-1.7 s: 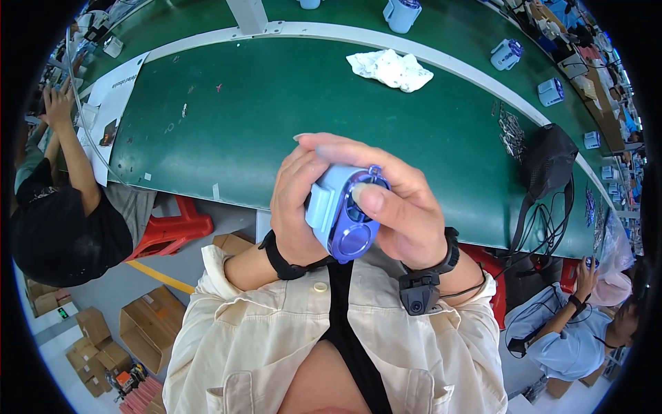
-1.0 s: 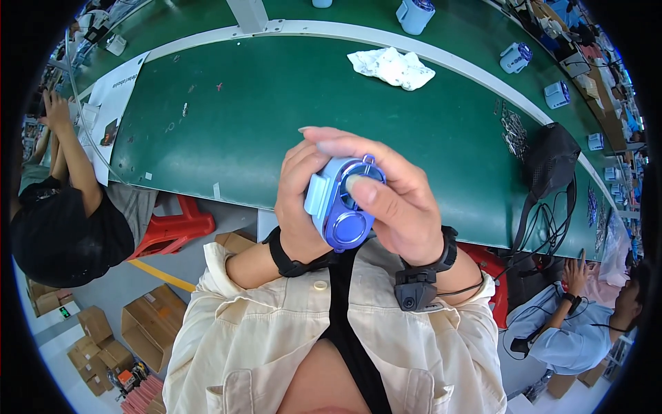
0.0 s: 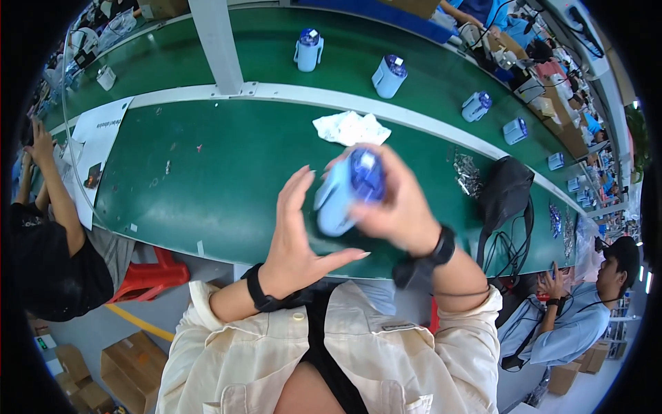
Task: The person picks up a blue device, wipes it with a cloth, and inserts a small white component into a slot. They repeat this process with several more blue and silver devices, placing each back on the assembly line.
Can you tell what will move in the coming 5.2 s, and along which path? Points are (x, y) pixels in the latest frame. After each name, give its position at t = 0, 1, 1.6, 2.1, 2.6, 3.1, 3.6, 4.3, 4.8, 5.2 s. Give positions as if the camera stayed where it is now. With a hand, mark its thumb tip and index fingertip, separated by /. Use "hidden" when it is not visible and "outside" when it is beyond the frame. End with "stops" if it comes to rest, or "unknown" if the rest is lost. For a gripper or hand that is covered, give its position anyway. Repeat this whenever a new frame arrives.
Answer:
light blue device with purple top: (350, 190) (456, 103) stops
light blue device with purple top: (390, 77) (398, 85) (318, 281) (330, 277) (329, 282) (331, 284) (329, 266) (345, 293) (337, 286) (336, 281)
left hand: (351, 242)/(311, 177) (322, 236)/(274, 176) (350, 300)/(328, 205) (347, 266)/(310, 208) (342, 265)/(309, 222) (344, 266)/(311, 228) (339, 259)/(306, 218) (347, 272)/(323, 238) (346, 272)/(314, 236) (344, 269)/(310, 234)
right hand: (347, 207)/(354, 145) (396, 89)/(407, 65) (367, 277)/(343, 250) (354, 253)/(357, 244) (356, 265)/(360, 254) (364, 268)/(363, 256) (347, 269)/(347, 242) (351, 272)/(315, 231) (351, 256)/(312, 231) (350, 254)/(317, 227)

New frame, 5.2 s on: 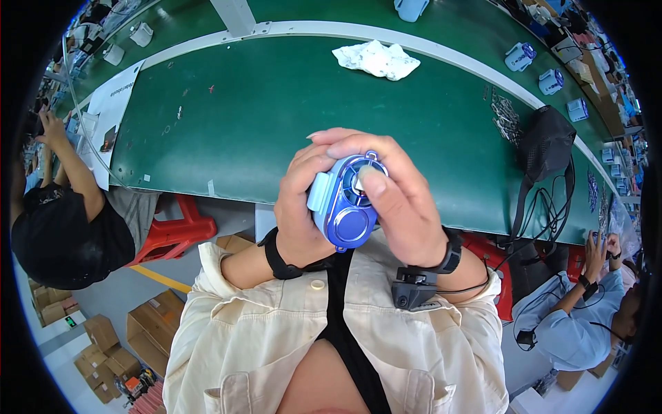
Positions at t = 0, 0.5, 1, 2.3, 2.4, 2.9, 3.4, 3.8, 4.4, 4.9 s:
light blue device with purple top: (346, 201) (343, 212) (344, 211) (480, 28) stops
light blue device with purple top: (411, 8) (411, 8) (411, 8) (411, 8) (411, 8) (327, 187) (356, 224) (348, 205) (348, 198) (348, 211)
left hand: (369, 207)/(327, 159) (364, 208)/(321, 168) (372, 203)/(328, 155) (329, 170)/(281, 122) (328, 170)/(282, 122) (359, 238)/(321, 106) (374, 239)/(348, 143) (370, 196)/(319, 133) (362, 182)/(316, 137) (367, 195)/(312, 134)
right hand: (371, 176)/(333, 147) (361, 198)/(326, 167) (375, 180)/(327, 156) (444, 7)/outside (442, 16)/outside (365, 206)/(320, 135) (385, 211)/(393, 198) (374, 175)/(386, 184) (368, 182)/(378, 173) (364, 196)/(334, 165)

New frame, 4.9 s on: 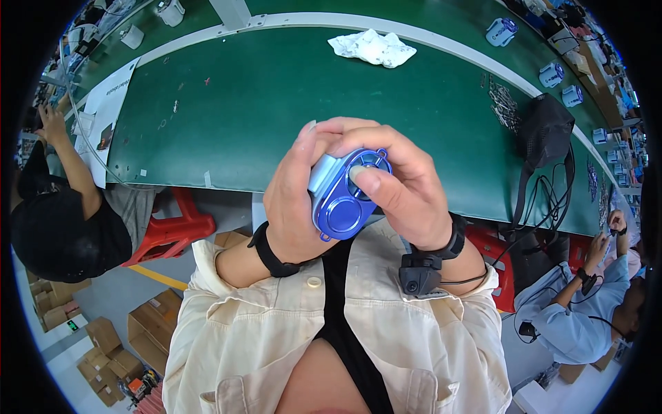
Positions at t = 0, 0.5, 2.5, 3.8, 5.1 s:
light blue device with purple top: (346, 193) (347, 207) (464, 11) stops
white device with silver top: (171, 11) (171, 11) (171, 11) (186, 29) (317, 201)
left hand: (367, 185)/(308, 119) (368, 196)/(316, 128) (39, 157)/(71, 62) (237, 30)/(182, 22) (348, 247)/(323, 158)
right hand: (364, 184)/(332, 152) (370, 202)/(341, 167) outside (311, 63)/(312, 34) (368, 220)/(347, 197)

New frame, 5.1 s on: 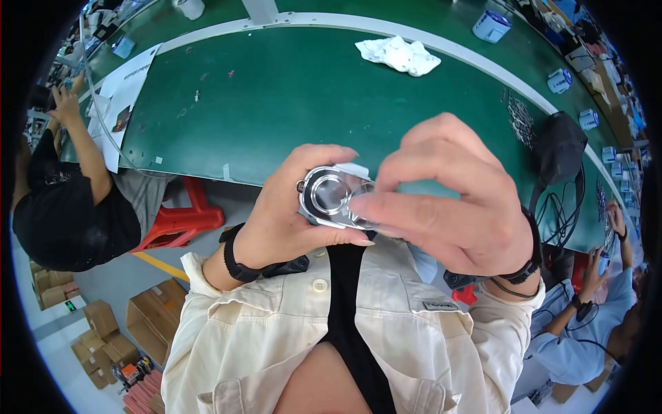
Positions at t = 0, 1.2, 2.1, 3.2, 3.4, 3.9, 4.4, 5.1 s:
white device with silver top: (337, 197) (348, 182) (382, 236) (368, 218) (366, 215) (364, 211) (360, 206) (355, 199)
left hand: (361, 247)/(345, 155) (362, 185)/(336, 152) (384, 238)/(383, 165) unknown
right hand: (388, 220)/(372, 194) (392, 192)/(397, 181) (415, 215)/(366, 154) (382, 222)/(377, 191) (387, 216)/(385, 184) (394, 207)/(389, 187) (404, 201)/(396, 174) (395, 220)/(382, 178)

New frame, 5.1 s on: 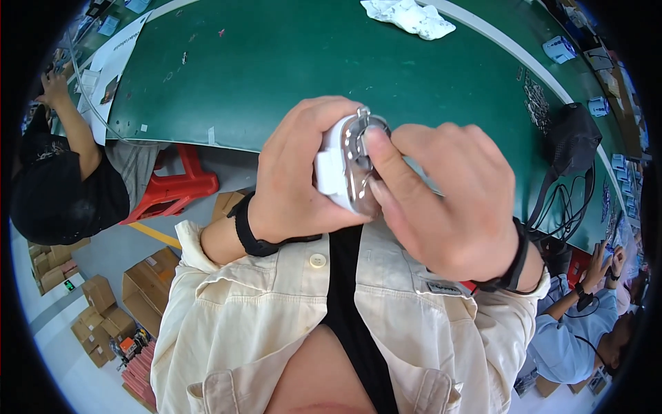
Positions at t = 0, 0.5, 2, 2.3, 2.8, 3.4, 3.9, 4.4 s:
white device with silver top: (352, 164) (373, 181) outside stops
white device with silver top: outside outside outside hidden outside (367, 63) (377, 84) (384, 107)
left hand: (385, 184)/(366, 109) (395, 196)/(390, 123) outside (324, 2)/outside outside (380, 60)/outside (395, 96)/(370, 11) (394, 125)/(388, 33)
right hand: (398, 191)/(387, 140) (376, 178)/(345, 98) outside outside outside (402, 62)/(404, 39) (404, 54)/(405, 28) (411, 55)/(401, 30)

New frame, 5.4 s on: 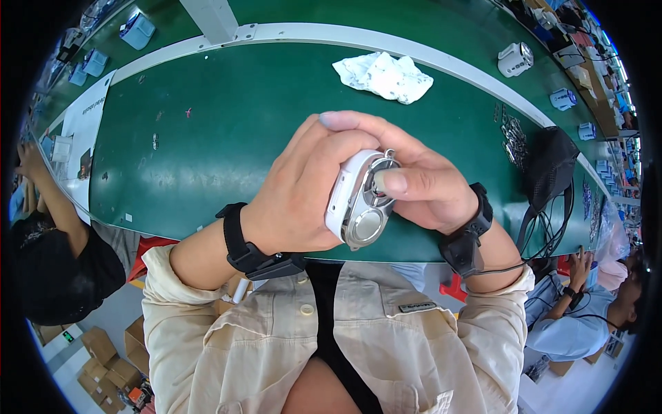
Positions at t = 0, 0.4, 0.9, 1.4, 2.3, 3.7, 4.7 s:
white device with silver top: (362, 199) (361, 184) (366, 186) (369, 181) (357, 165) (464, 16) (464, 16)
light blue device with purple top: (137, 30) (137, 30) (137, 30) (137, 30) (137, 30) (137, 30) (387, 127)
left hand: (371, 197)/(374, 144) (365, 184)/(370, 130) (369, 193)/(372, 131) (370, 190)/(370, 131) (375, 180)/(362, 114) (339, 136)/(270, 86) (345, 181)/(315, 46)
right hand: (391, 183)/(324, 120) (389, 158)/(324, 108) (375, 153)/(327, 107) (369, 154)/(327, 108) (378, 121)/(330, 93) (152, 56)/(134, 33) (380, 196)/(312, 32)

